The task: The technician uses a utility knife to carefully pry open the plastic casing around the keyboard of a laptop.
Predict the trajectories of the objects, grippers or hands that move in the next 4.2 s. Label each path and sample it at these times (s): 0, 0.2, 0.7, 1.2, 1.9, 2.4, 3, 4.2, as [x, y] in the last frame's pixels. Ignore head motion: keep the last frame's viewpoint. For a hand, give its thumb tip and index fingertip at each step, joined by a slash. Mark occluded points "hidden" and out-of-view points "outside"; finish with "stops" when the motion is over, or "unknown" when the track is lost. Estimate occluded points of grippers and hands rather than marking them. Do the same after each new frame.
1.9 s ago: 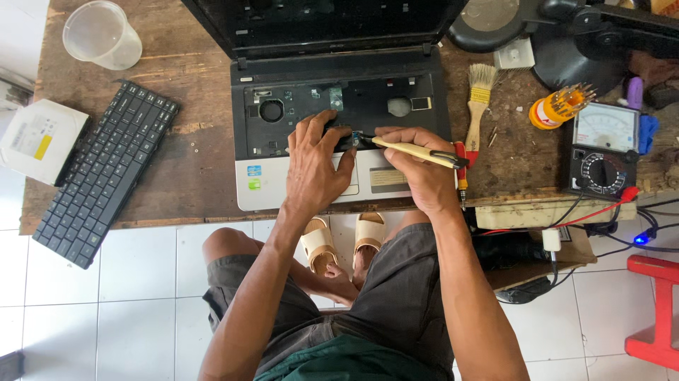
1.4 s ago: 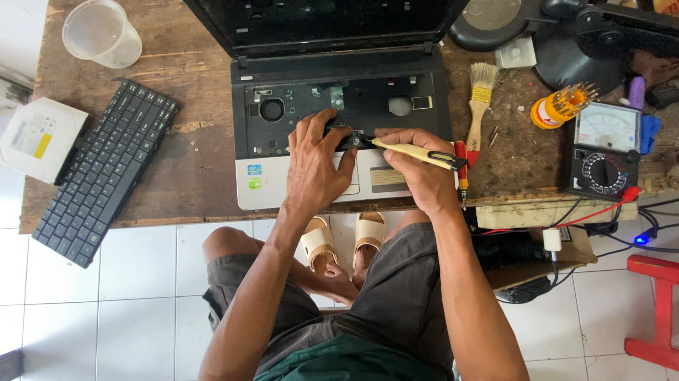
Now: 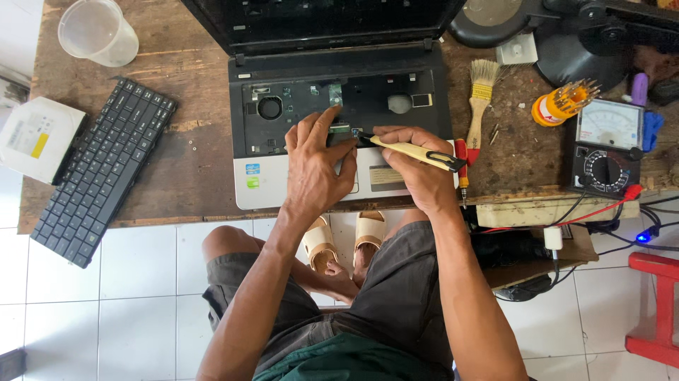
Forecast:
cream and black utility knife: [417, 151] [416, 152] [415, 152] [416, 153] [414, 152] [424, 140] [428, 140] [414, 148]
right hand: [382, 152]/[382, 139] [382, 153]/[382, 139] [382, 153]/[380, 140] [383, 152]/[382, 140] [381, 154]/[380, 141] [390, 139]/[392, 128] [395, 140]/[402, 126] [387, 146]/[390, 131]

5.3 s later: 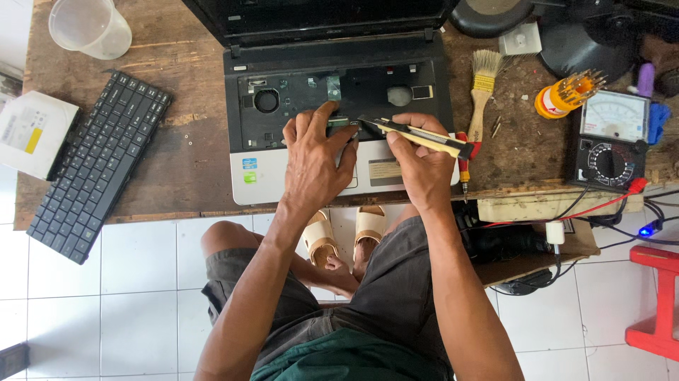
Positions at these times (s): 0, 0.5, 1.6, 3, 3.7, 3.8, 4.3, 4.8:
left hand: [354, 144]/[355, 134] [348, 143]/[348, 130] [351, 133]/[347, 136] [348, 133]/[345, 127] [342, 135]/[345, 120] [343, 135]/[349, 116] [346, 138]/[353, 114] [348, 139]/[352, 133]

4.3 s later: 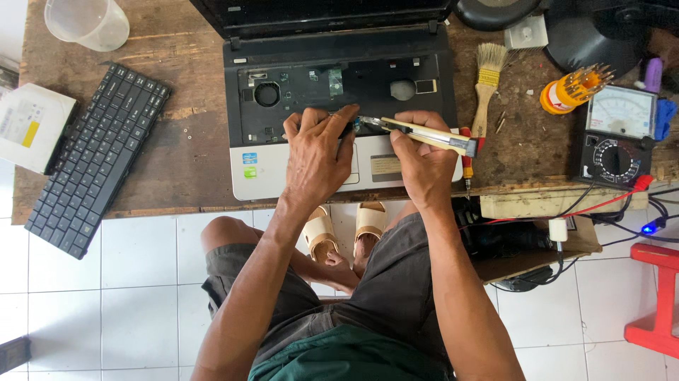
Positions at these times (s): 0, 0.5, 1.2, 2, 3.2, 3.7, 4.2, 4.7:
left hand: [348, 133]/[355, 108] [350, 135]/[354, 129] stops

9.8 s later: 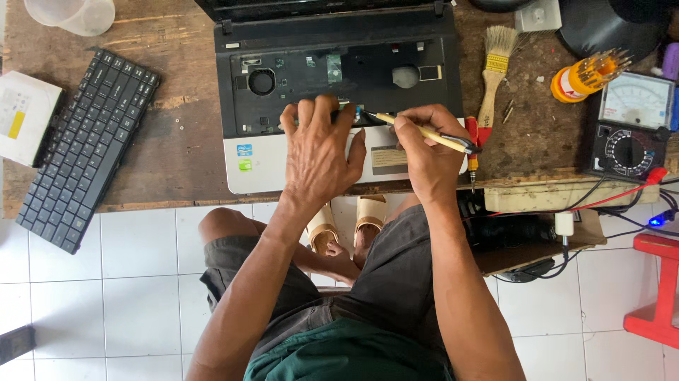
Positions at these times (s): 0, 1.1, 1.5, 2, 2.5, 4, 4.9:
cream and black utility knife: [425, 131] [431, 123] [427, 122] [430, 117] [452, 113] [370, 106] [495, 83]
left hand: [358, 134]/[352, 114] [357, 128]/[351, 110] [359, 131]/[354, 115] [337, 124]/[343, 108] [327, 120]/[340, 100] [340, 122]/[341, 78] [337, 122]/[327, 78]
right hand: [401, 118]/[404, 115] [413, 114]/[414, 110] [403, 111]/[405, 112] [405, 116]/[411, 100] [446, 104]/[431, 97] [365, 120]/[368, 122] [494, 103]/[510, 77]

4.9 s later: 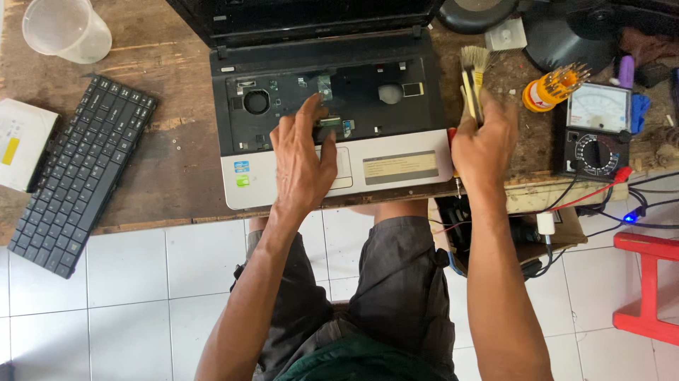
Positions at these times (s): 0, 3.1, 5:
cream and black utility knife: [471, 97] [470, 122] [470, 122]
right hand: [472, 115]/[484, 91] outside unknown

